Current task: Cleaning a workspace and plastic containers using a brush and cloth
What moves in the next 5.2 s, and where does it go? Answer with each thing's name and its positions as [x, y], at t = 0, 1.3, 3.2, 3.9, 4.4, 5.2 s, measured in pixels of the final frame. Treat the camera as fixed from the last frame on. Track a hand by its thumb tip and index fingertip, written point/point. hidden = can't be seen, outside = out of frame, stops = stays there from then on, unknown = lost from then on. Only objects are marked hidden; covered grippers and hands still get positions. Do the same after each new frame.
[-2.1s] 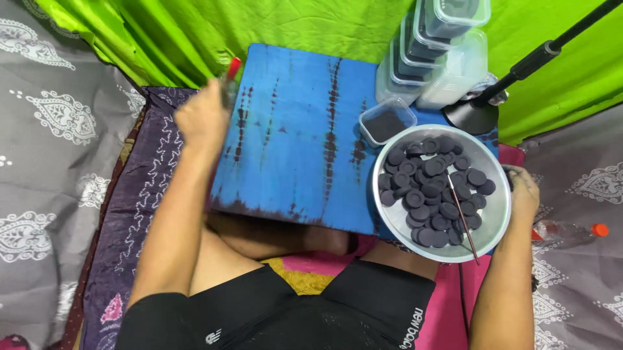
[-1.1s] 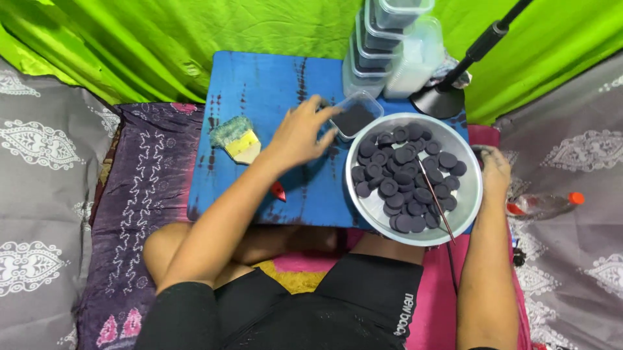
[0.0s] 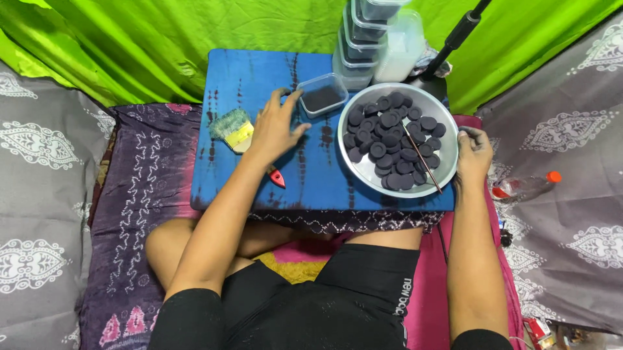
paintbrush with red-tipped handle: [246, 144] [246, 144] [255, 99] stops
small clear container of black powder: [322, 96] [318, 63] [317, 53] stops
empty clear plastic container: outside outside outside outside outside [248, 151]
white and red checked cloth: [434, 65] [434, 65] hidden [465, 164] [465, 159] [462, 155]
left hand: [307, 128]/[302, 91] [322, 88]/[299, 47] [261, 105]/[258, 92] [388, 24]/outside [396, 10]/outside [269, 174]/[244, 153]

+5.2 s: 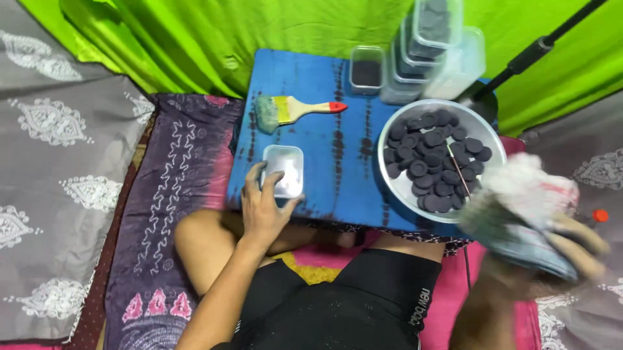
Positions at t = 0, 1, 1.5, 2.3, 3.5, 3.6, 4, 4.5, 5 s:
empty clear plastic container: [283, 171] [296, 180] [295, 178] [293, 177] [286, 185] [291, 183] [293, 181] [289, 180] [297, 173]
white and red checked cloth: [521, 214] [330, 180] [332, 179] [343, 176] [333, 175] [338, 175] [340, 181] [336, 173] [327, 178]
left hand: [302, 197]/[280, 174] [273, 180]/[273, 150] [271, 177]/[274, 149] [270, 178]/[274, 151] [288, 211]/[274, 154] stops
right hand: [539, 257]/[543, 240] [292, 206]/[286, 198] [290, 207]/[287, 204] [284, 178]/[285, 173] [281, 184]/[277, 178] [284, 175]/[281, 169] [289, 164]/[288, 157] [284, 174]/[281, 168] [278, 204]/[274, 198]

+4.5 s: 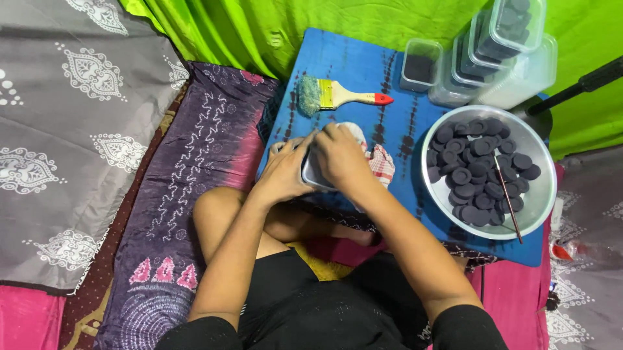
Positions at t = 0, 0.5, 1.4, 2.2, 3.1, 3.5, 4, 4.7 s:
empty clear plastic container: [319, 163] [328, 157] [327, 160] [348, 147] [342, 153] stops
white and red checked cloth: [373, 163] [366, 166] [365, 167] [360, 191] [367, 192] [357, 192] [361, 191] [369, 189]
left hand: [318, 192]/[314, 132] [319, 190]/[313, 135] [322, 191]/[316, 131] [339, 164]/[329, 139] [344, 190]/[345, 129] stops
right hand: [319, 156]/[318, 149] [311, 185]/[308, 178] [344, 178]/[340, 176] [366, 162]/[365, 161] [360, 156]/[362, 152] [352, 177]/[349, 173] [351, 182]/[341, 177] [368, 143]/[362, 142]

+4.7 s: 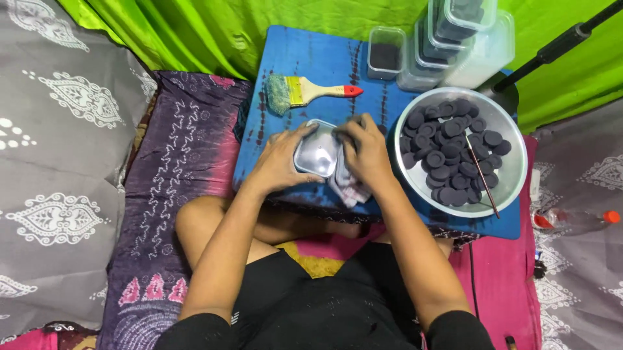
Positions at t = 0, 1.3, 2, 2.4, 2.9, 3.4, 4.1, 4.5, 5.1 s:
white and red checked cloth: [348, 181] [333, 187] [348, 179] [342, 182] [345, 181] [345, 183] [346, 176] [337, 187] [336, 184]
left hand: [321, 184]/[316, 126] [323, 184]/[317, 126] [309, 158]/[320, 130] [294, 140]/[320, 127] [293, 141]/[320, 129] [294, 135]/[309, 119] [299, 128]/[302, 119] [295, 128]/[293, 119] [310, 148]/[312, 116]
right hand: [341, 135]/[335, 135] [331, 167]/[327, 161] [342, 137]/[339, 131] [338, 150]/[329, 144] [343, 140]/[328, 135] [341, 140]/[327, 135] [331, 133]/[330, 126] [330, 156]/[334, 152] [324, 145]/[329, 142]

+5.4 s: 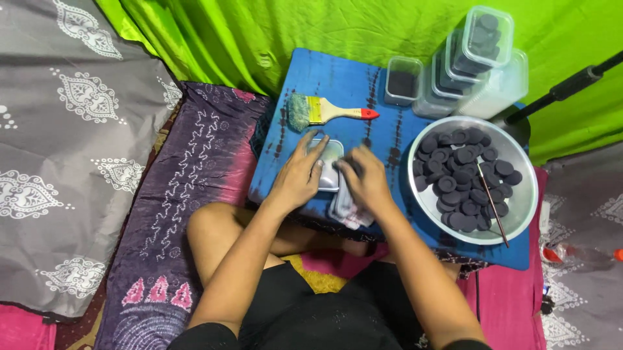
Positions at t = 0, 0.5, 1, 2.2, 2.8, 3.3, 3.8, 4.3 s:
empty clear plastic container: [326, 163] [326, 165] [322, 165] [317, 173] [317, 175] [316, 166] [317, 171] [323, 176]
white and red checked cloth: [348, 203] [351, 200] [354, 191] [351, 205] [344, 206] [346, 204] [344, 193] [349, 203]
left hand: [320, 162]/[331, 135] [320, 163]/[330, 136] [317, 162]/[315, 136] [316, 152]/[316, 149] [316, 148]/[315, 152] [310, 135]/[305, 130] [312, 144]/[322, 141] [328, 189]/[336, 164]
right hand: [337, 162]/[343, 162] [337, 150]/[344, 152] [339, 140]/[345, 141] [337, 163]/[343, 162] [336, 169]/[341, 168] [330, 162]/[333, 159] [321, 153]/[329, 146] [355, 176]/[355, 172]

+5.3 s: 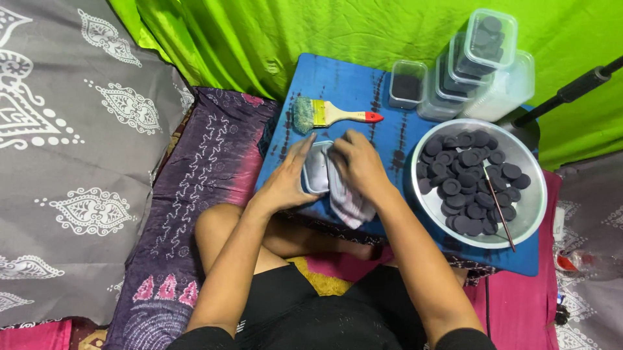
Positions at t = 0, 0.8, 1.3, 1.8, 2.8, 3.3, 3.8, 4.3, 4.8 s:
left hand: [320, 200]/[318, 131] [316, 197]/[305, 133] [320, 203]/[314, 134] [319, 203]/[319, 136] [318, 199]/[310, 133] stops
right hand: [334, 158]/[333, 154] [316, 167]/[312, 163] [336, 155]/[334, 154] [337, 170]/[335, 163] [318, 156]/[320, 159] [333, 196]/[333, 194] [325, 188]/[324, 191] [339, 147]/[334, 150] [322, 160]/[319, 159]

